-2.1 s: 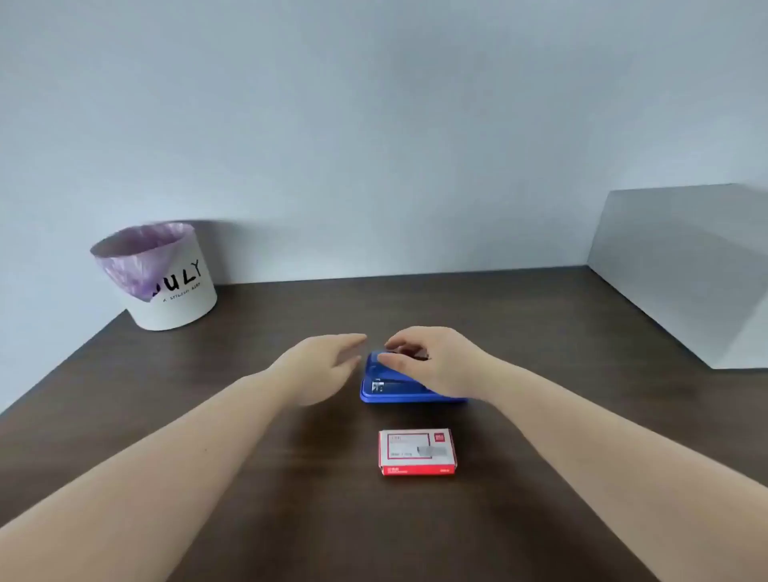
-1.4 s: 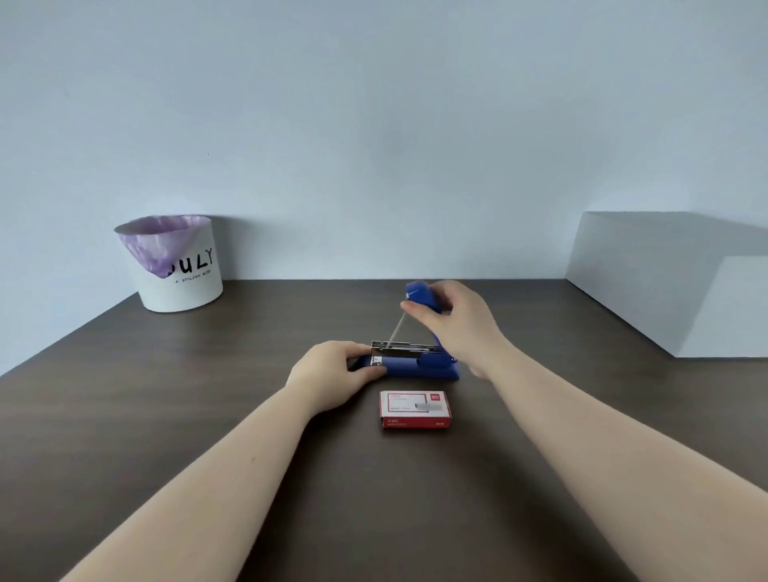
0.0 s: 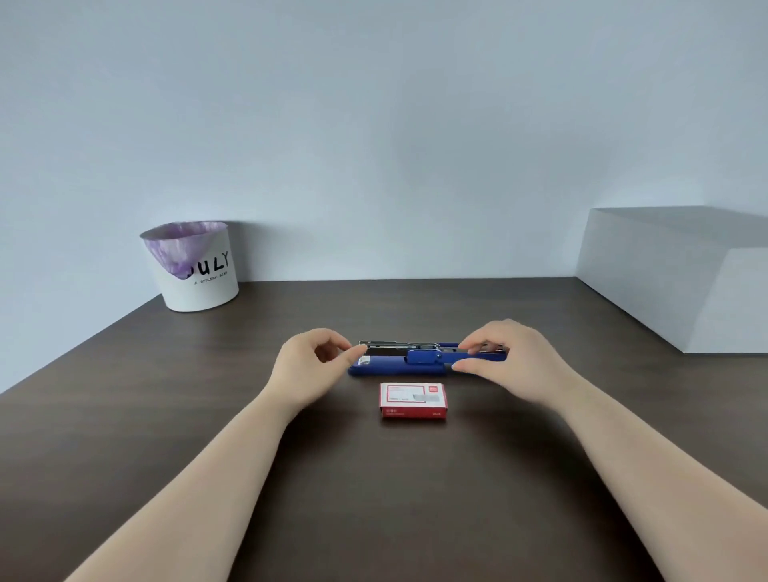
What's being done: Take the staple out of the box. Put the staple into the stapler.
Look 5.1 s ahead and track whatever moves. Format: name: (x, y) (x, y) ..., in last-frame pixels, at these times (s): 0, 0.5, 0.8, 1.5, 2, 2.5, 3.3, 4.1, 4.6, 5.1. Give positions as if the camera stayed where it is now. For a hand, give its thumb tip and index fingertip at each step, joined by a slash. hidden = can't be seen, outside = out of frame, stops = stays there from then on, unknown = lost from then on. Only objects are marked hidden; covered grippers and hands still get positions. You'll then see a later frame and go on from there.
red and white staple box: (413, 400) (415, 399) (412, 395) (408, 391) (404, 384) (402, 382) (405, 383) (405, 386) stops
silver strip of staples: hidden hidden hidden hidden hidden hidden (456, 358) (433, 375) (439, 356) (411, 326)
left hand: (362, 349)/(354, 355) (407, 422)/(407, 377) (406, 412)/(398, 383) (395, 408)/(381, 380) (389, 401)/(374, 373) (390, 400)/(371, 372) (390, 403)/(372, 374) (397, 403)/(382, 375) (398, 404)/(390, 375) (340, 339)/(346, 326)
right hand: (455, 362)/(456, 346) (436, 417)/(429, 379) (431, 409)/(425, 387) (459, 406)/(461, 387) (454, 377)/(452, 363) (446, 383)/(442, 390) (467, 364)/(467, 362) (439, 387)/(429, 373) (448, 362)/(441, 354) (421, 321)/(413, 325)

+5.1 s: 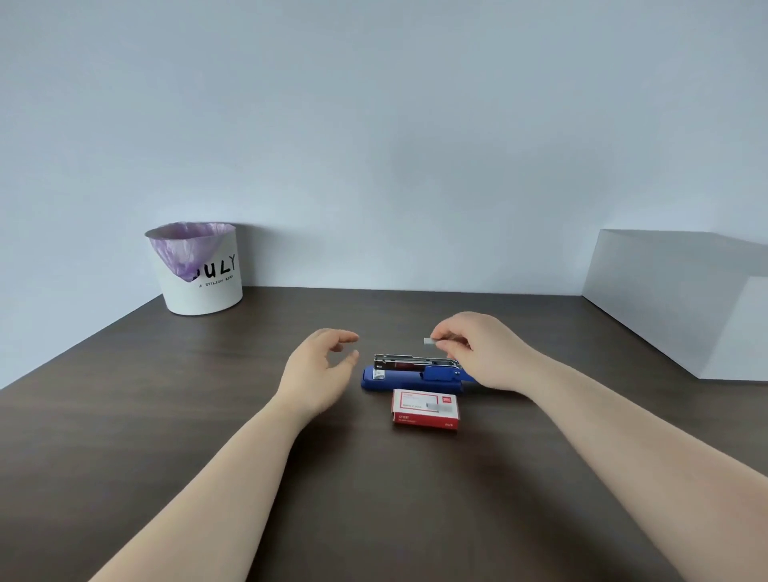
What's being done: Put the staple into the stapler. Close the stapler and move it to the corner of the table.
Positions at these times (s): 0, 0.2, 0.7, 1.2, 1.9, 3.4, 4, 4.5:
blue stapler: (422, 374) (422, 374) (422, 374) (422, 374) (422, 374) (429, 374) (412, 366) (412, 358)
silver strip of staples: (430, 341) (416, 355) (414, 354) (413, 357) hidden hidden hidden hidden
left hand: (355, 352)/(361, 339) (383, 385)/(384, 359) (379, 381)/(383, 365) (377, 380)/(380, 360) (378, 380)/(381, 359) (377, 379)/(378, 362) (379, 378)/(376, 361) (380, 369)/(377, 359)
right hand: (441, 337)/(431, 340) (426, 347)/(416, 351) (423, 349)/(412, 351) (422, 350)/(411, 354) (412, 347)/(404, 345) (484, 350)/(484, 319) (417, 361)/(409, 343) (436, 360)/(441, 349)

